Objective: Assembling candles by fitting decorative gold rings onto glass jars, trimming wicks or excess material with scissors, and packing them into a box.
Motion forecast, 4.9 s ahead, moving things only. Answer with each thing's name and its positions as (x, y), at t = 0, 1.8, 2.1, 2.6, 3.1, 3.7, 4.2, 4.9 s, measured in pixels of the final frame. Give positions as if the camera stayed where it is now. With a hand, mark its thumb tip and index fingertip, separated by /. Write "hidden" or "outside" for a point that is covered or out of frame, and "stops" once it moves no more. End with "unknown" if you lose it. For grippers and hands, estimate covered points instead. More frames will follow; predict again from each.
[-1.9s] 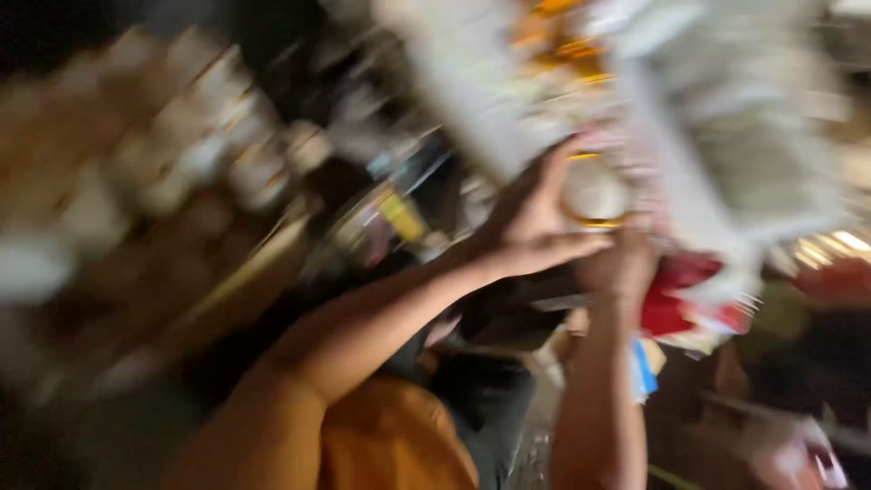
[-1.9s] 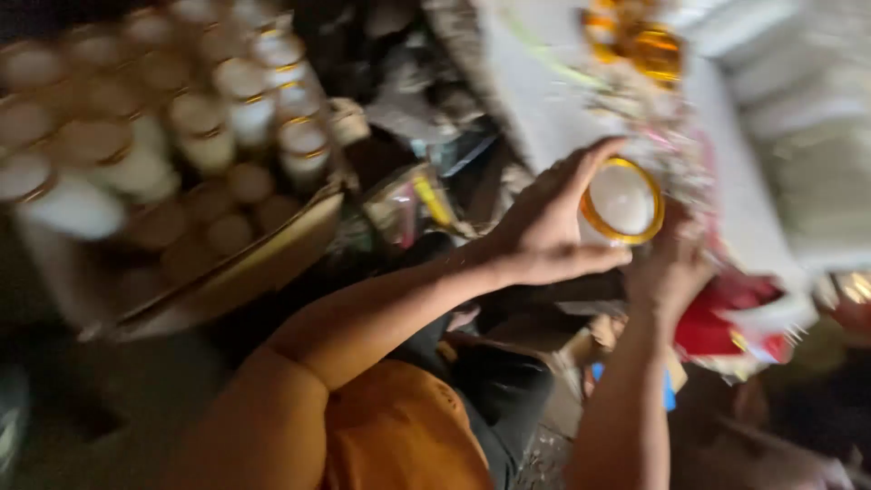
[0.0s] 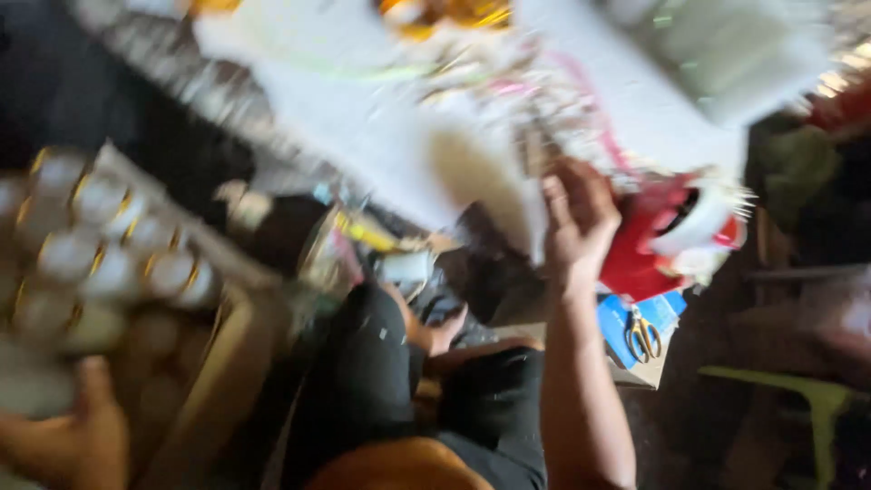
white glass jar candle: hidden (553, 51) (537, 174) (541, 168) (546, 165) (542, 161) (546, 155) (535, 164)
red-handled scissors: hidden (603, 169) (575, 185) (663, 246) (634, 204) (632, 182) (582, 211) (582, 189)
right hand: (543, 184)/(551, 169) (570, 190)/(572, 176) (565, 198)/(584, 188) (643, 254)/(656, 198) (609, 214)/(617, 172) (630, 210)/(630, 153) (571, 210)/(602, 183) (565, 207)/(581, 189)

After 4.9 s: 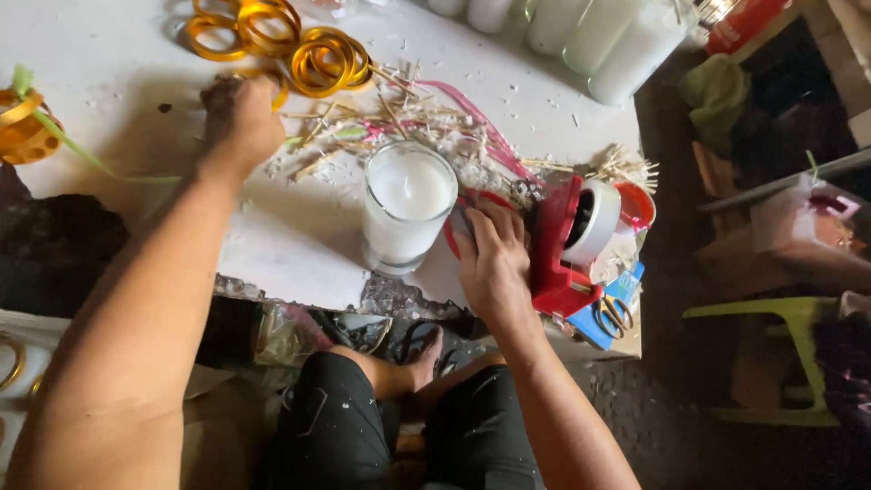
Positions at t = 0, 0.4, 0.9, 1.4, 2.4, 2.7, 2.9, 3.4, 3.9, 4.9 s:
white glass jar candle: (406, 207) (406, 207) (406, 207) (406, 207) (360, 334) (344, 320) (331, 321) (326, 316) (357, 265) (373, 310)
red-handled scissors: (470, 211) (473, 212) (476, 215) (468, 237) stops
gold ring: (261, 88) (248, 67) (223, 50) (402, 390) (408, 346) (416, 207) (351, 311) (430, 220) (410, 276) (485, 259)
gold ring: (258, 83) (255, 74) (228, 98) stops
left hand: (259, 119)/(267, 110) (253, 104)/(246, 107) (228, 68)/(231, 73) (377, 403)/(391, 367) (316, 326)/(365, 307) (292, 320)/(374, 311) (280, 319)/(346, 303) (262, 314)/(344, 285) (306, 255)/(355, 232) (326, 307)/(376, 303)
right hand: (461, 232)/(471, 209) (461, 233)/(471, 212) (465, 231)/(473, 212) (424, 385)/(416, 354) (416, 396)/(432, 291) (413, 247)/(445, 183) (376, 325)/(393, 302) (417, 261)/(480, 190) (429, 296)/(503, 222) (465, 289)/(522, 231)

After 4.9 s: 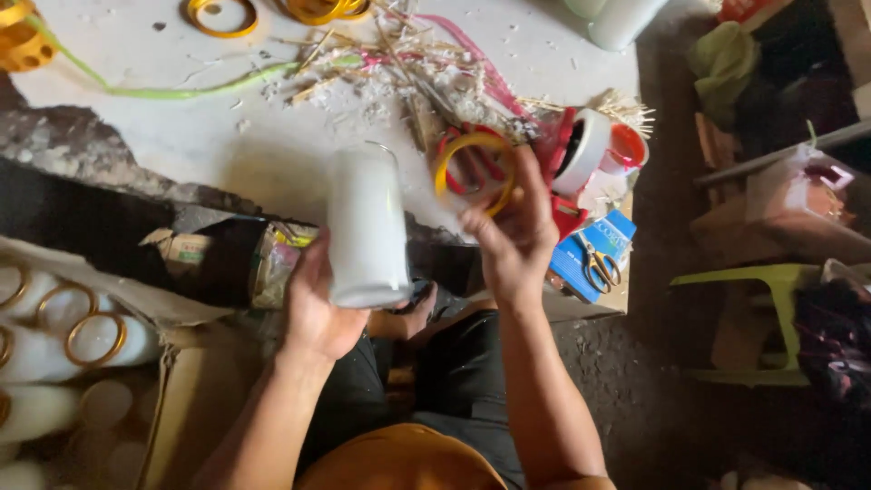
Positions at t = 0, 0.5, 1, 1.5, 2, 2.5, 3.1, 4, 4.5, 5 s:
white glass jar candle: (366, 227) (336, 230) (316, 250) (321, 249) (413, 160) (403, 171) (402, 169) (399, 162) stops
gold ring: (475, 173) (364, 230) (373, 157) (425, 134) (524, 133) (417, 130) (415, 128) (409, 123) stops
left hand: (320, 214)/(369, 217) (284, 227)/(351, 228) (254, 248)/(324, 238) (286, 260)/(343, 260) (433, 218)/(398, 129) (434, 186)/(373, 74) (434, 190)/(377, 75) (412, 185)/(380, 77) (411, 190)/(369, 62) (557, 289)/(559, 284)
right hand: (455, 206)/(513, 147) (377, 252)/(403, 166) (373, 209)/(392, 152) (407, 178)/(443, 123) (559, 106)/(552, 80) (430, 97)/(426, 80) (432, 91)/(417, 80) (429, 158)/(448, 98) (472, 165)/(499, 96) (590, 195)/(598, 182)

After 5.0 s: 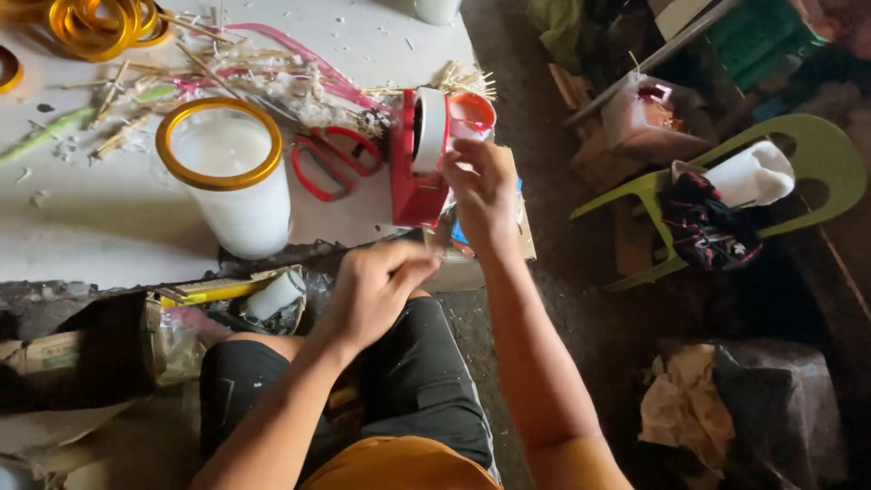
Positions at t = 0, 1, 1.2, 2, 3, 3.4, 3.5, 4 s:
white glass jar candle: (233, 181) (233, 181) (233, 181) (238, 183) (242, 163) (244, 186) (241, 195) (226, 199)
gold ring: (219, 143) (219, 143) (219, 143) (228, 142) (234, 138) (238, 154) (232, 161) (215, 172)
left hand: (435, 261)/(439, 255) (436, 197)/(437, 206) (428, 218)/(434, 221) (143, 171)/(135, 154) (287, 171)/(151, 102) (282, 209)/(175, 109) (264, 228)/(177, 106) (261, 223)/(192, 98)
right hand: (445, 164)/(448, 150) (444, 333)/(460, 306) (447, 330)/(457, 310) (376, 211)/(382, 185) (361, 171)/(367, 164) (277, 131)/(286, 129) (265, 150)/(274, 153) (313, 205)/(318, 205)

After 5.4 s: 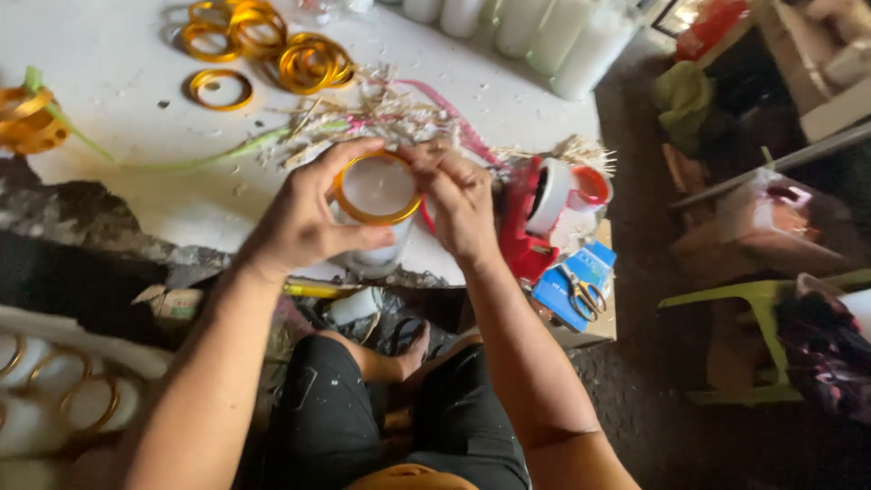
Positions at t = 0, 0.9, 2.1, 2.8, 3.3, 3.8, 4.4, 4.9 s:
white glass jar candle: (374, 212) (386, 198) (384, 188) (384, 188) (384, 188) (390, 189) (398, 179) (389, 193)
gold ring: (377, 186) (391, 166) (388, 156) (388, 156) (388, 156) (395, 157) (400, 158) (393, 173)
left hand: (390, 246)/(376, 149) (411, 224)/(392, 143) (514, 250)/(543, 285) (526, 284)/(537, 294) (346, 194)/(336, 189) (348, 142)/(336, 143) (432, 200)/(363, 144) (412, 231)/(376, 153)
right hand: (411, 167)/(397, 151) (433, 186)/(439, 160) (543, 437)/(579, 422) (507, 392)/(525, 367) (498, 264)/(511, 257) (492, 256)/(497, 251) (449, 303)/(448, 317) (454, 170)/(470, 160)

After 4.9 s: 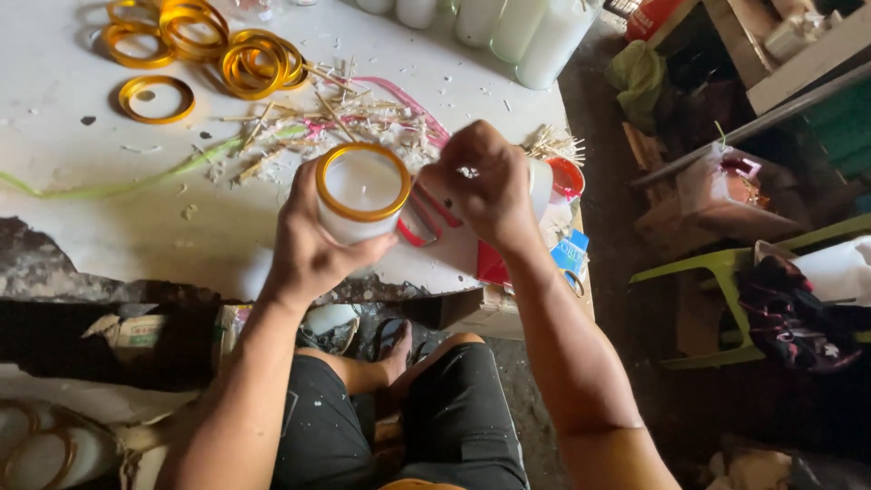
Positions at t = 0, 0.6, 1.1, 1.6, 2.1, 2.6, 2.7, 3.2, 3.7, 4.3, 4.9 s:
white glass jar candle: (361, 201) (355, 222) (358, 227) (338, 213) outside outside outside outside outside hidden hidden
gold ring: (363, 181) (357, 194) (358, 200) (328, 205) outside outside outside outside outside hidden hidden
left hand: (389, 241)/(342, 160) (339, 255)/(306, 146) (396, 251)/(341, 156) (378, 251)/(276, 179) outside (8, 489)/outside (11, 489)/outside outside (19, 479)/outside (456, 101)/(450, 31) (555, 34)/(539, 22)
right hand: (429, 173)/(446, 161) (395, 185)/(398, 153) (383, 162)/(364, 157) (344, 213)/(337, 229) (335, 241)/(337, 223) (332, 233)/(333, 232) (331, 234)/(333, 225) (350, 220)/(349, 230) (359, 242)/(359, 215) (371, 244)/(363, 226) (373, 266)/(364, 265)

